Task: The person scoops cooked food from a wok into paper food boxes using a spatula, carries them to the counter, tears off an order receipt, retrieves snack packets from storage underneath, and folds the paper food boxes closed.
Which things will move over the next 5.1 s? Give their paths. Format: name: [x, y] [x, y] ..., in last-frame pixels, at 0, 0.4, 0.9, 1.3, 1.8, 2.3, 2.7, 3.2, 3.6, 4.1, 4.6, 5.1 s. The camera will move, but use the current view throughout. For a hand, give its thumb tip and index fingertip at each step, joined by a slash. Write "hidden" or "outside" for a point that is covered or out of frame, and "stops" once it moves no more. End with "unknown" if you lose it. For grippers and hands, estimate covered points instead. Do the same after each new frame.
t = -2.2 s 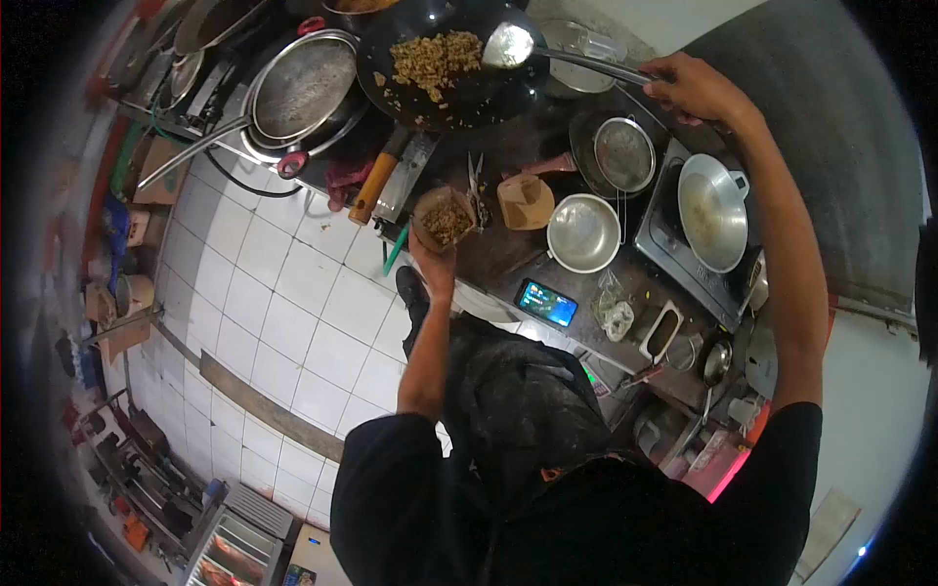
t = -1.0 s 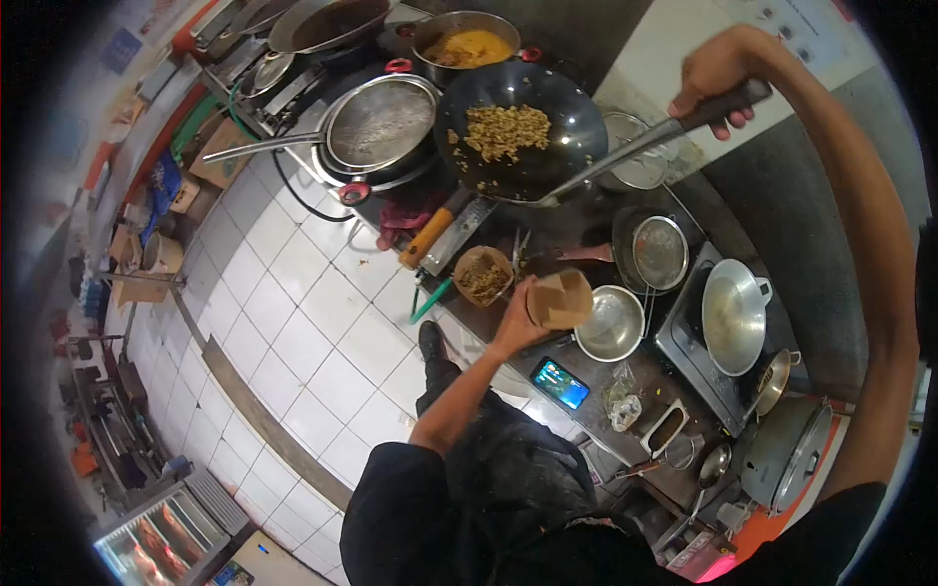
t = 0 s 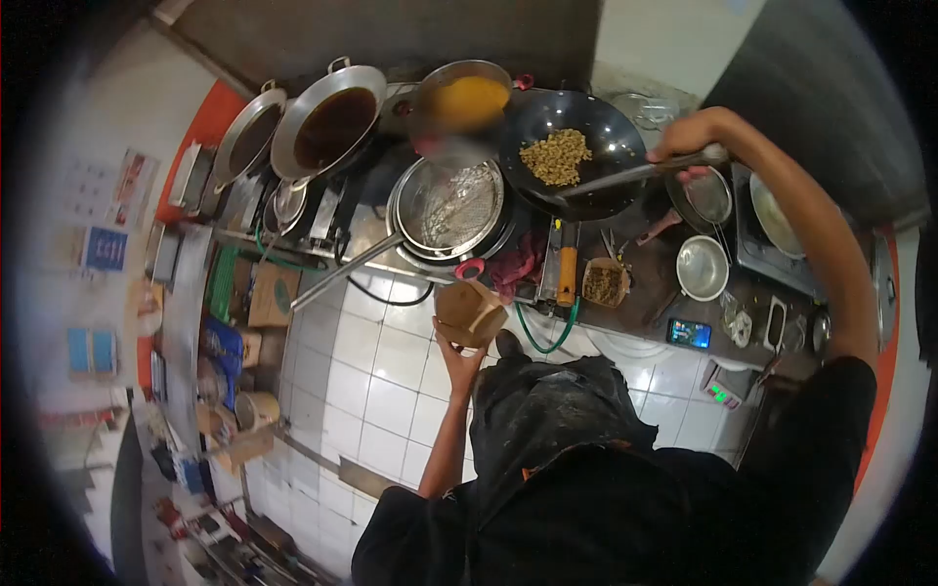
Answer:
long metal spatula: [623, 177] [611, 203] [593, 191] [630, 186] [670, 156] [679, 144] [709, 101] [635, 110] [556, 51] [577, 63] [645, 158] [627, 161]
brown paper food box: [469, 314] [422, 286] [432, 249] [489, 156] [570, 130] [589, 121] [561, 120] [477, 197] [478, 272] [471, 276] [459, 259] [451, 208]
left hand: [489, 343]/[436, 317] [433, 314]/[404, 294] [443, 283]/[412, 250] [493, 192]/[455, 149] [572, 152]/[545, 110] [591, 151]/[561, 115] [570, 148]/[536, 113] [498, 231]/[466, 204] [510, 300]/[475, 279] [497, 302]/[464, 279] [481, 290]/[459, 267] [474, 237]/[439, 209]
right hand: [650, 158]/[676, 177] [650, 212]/[670, 230] [609, 235]/[615, 240] [671, 249]/[669, 251] [748, 236]/[749, 218] [765, 222]/[764, 189] [795, 190]/[795, 158] [688, 112]/[677, 98] [582, 18]/[574, 17] [595, 29]/[590, 28] [709, 129]/[706, 131] [687, 221]/[682, 209]

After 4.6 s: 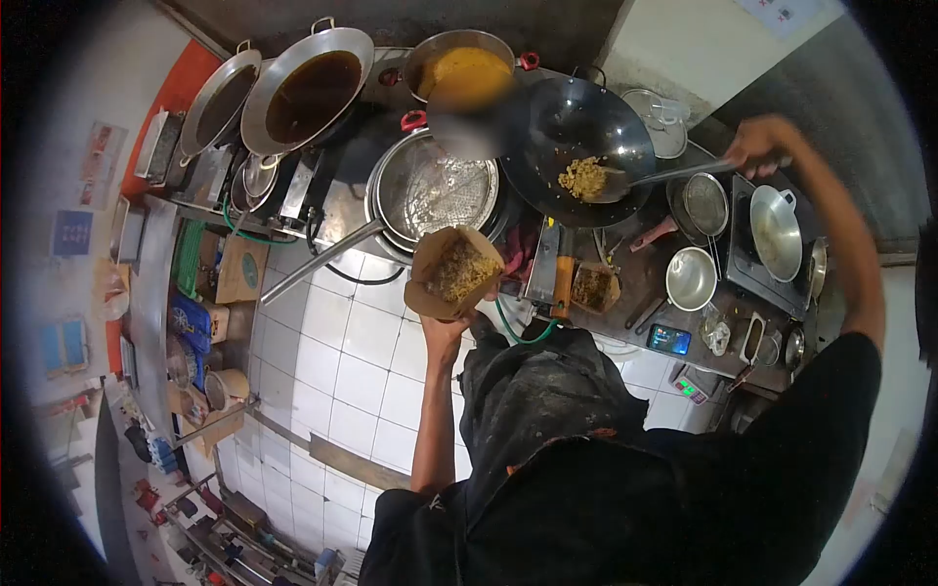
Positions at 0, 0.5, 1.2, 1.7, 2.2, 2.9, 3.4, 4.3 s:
long metal spatula: [663, 176] [640, 174] [718, 156] [725, 184] [689, 177] [677, 152] [622, 73] [621, 112]
brown paper food box: [453, 272] [448, 214] [588, 119] [592, 155] [657, 333] [631, 305] stops
left hand: [477, 310]/[451, 279] [473, 252]/[433, 214] [594, 151]/[554, 99] [600, 203]/[563, 145] [653, 359]/[630, 321] [611, 336]/[586, 317] [599, 318]/[565, 300] [608, 293]/[571, 283]
right hand: [737, 163]/[731, 162] [694, 248]/[689, 232] [805, 259]/[806, 227] [763, 285]/[766, 264] [737, 185]/[734, 173] [734, 149]/[727, 136] [677, 55]/[661, 41] [683, 65]/[662, 59]

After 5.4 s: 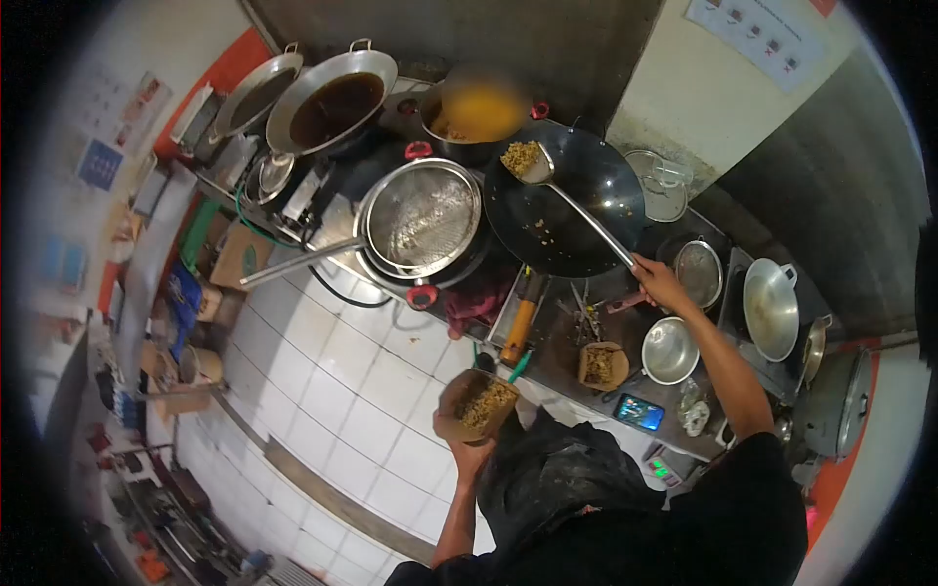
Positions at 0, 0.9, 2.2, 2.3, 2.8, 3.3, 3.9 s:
long metal spatula: [579, 212] [661, 214] [610, 214] [606, 230] [650, 247] [575, 209] [619, 192]
brown paper food box: [478, 406] [528, 168] [402, 284] [403, 281] [429, 267] [427, 291] [480, 181]
left hand: [497, 433]/[448, 405] [523, 199]/[498, 150] [413, 320]/[389, 284] [416, 316]/[389, 277] [438, 299]/[406, 257] [437, 326]/[403, 280] [485, 211]/[453, 168]
right hand: [633, 269]/[631, 256] [711, 345]/[720, 318] [675, 206]/[667, 209] [668, 207]/[660, 219] [706, 245]/[707, 247] [601, 281]/[609, 264] [665, 346]/[683, 314]

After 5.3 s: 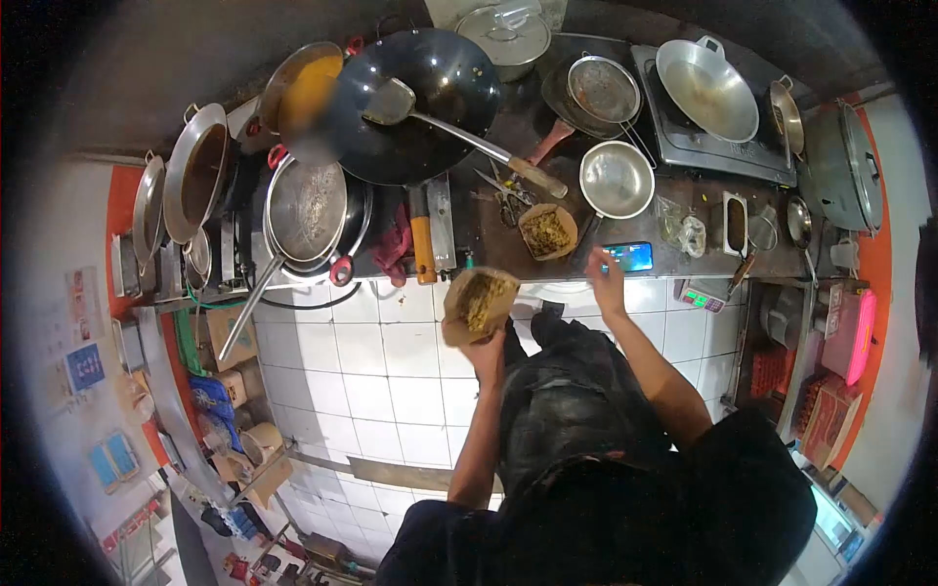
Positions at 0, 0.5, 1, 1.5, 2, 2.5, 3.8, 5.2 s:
brown paper food box: [479, 306] [511, 255] [507, 251] [507, 305] [602, 461] [659, 570] [776, 561] [867, 479]
brown paper food box: [548, 231] [548, 231] [550, 223] [569, 269] [664, 451] [682, 584] [786, 565] [867, 484]
left hand: [505, 322]/[451, 309] [542, 285]/[499, 282] [492, 281]/[494, 273] [493, 278]/[518, 265] [624, 416]/[642, 442] [659, 556]/[662, 554] [776, 551]/[775, 547] [835, 434]/[834, 431]
right hand: [588, 258]/[590, 248] [577, 263]/[576, 257] [531, 239]/[537, 234] [544, 296]/[551, 291] [636, 474]/[643, 469] outside [782, 569]/[782, 570] [867, 485]/[867, 484]

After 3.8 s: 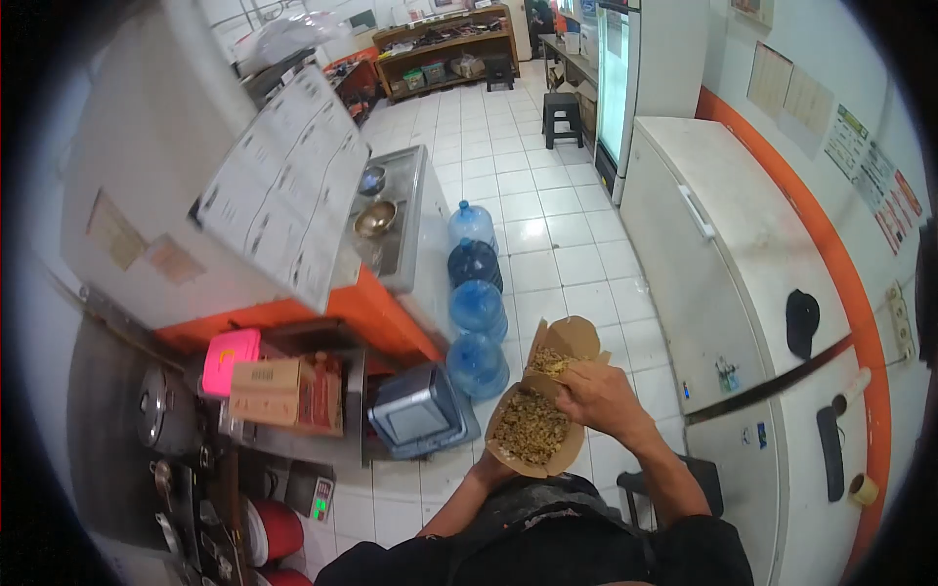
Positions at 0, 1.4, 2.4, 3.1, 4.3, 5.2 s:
brown paper food box: [533, 429] [509, 58] [413, 51] [373, 55] [321, 81] hidden
brown paper food box: [566, 353] [515, 42] [418, 43] [377, 49] [324, 88] hidden
left hand: [518, 424]/[533, 404] [476, 180]/[472, 184] [399, 139]/[399, 142] [371, 128]/[372, 129] [330, 88]/[332, 89] [368, 77]/[367, 78]
right hand: [561, 391]/[569, 388] [514, 43]/[514, 42] [417, 43]/[417, 43] [375, 48]/[375, 47] [322, 84]/[322, 85] [403, 62]/[403, 64]

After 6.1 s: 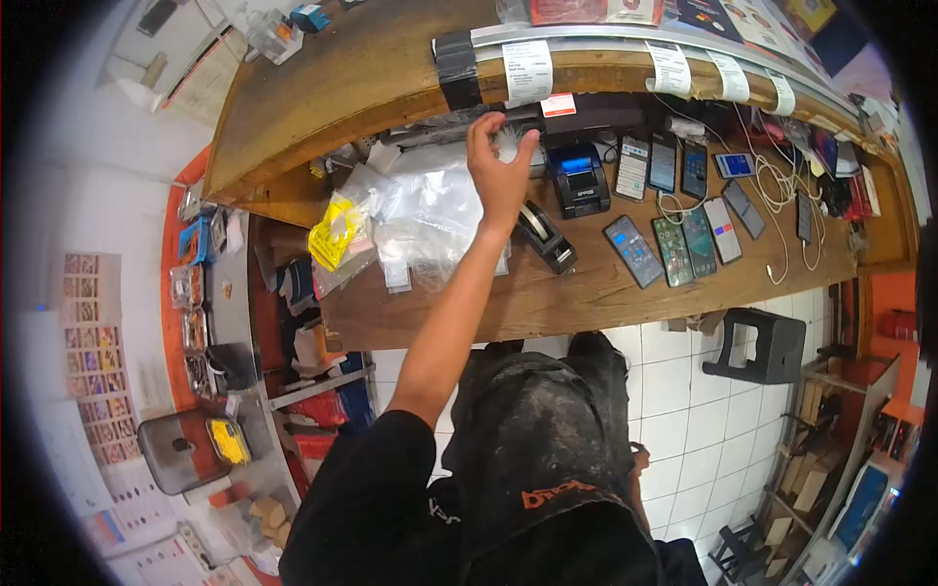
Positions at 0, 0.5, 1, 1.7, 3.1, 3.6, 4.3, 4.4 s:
white paper order receipt: [526, 72] [555, 98] [472, 358] [305, 551] [215, 503] [199, 486] [241, 494] [242, 493]
left hand: [536, 136]/[512, 122] [568, 131]/[563, 128] [484, 365]/[486, 331] [341, 551]/[335, 541] [253, 522]/[256, 515] [228, 513]/[228, 503] [255, 498]/[258, 493] [257, 500]/[260, 496]
right hand: [622, 450]/[630, 447] [711, 352]/[705, 362] [468, 231]/[432, 285] [269, 538]/[250, 529] [187, 487]/[179, 483] [169, 458]/[162, 456] [234, 491]/[232, 474] [239, 496]/[236, 475]

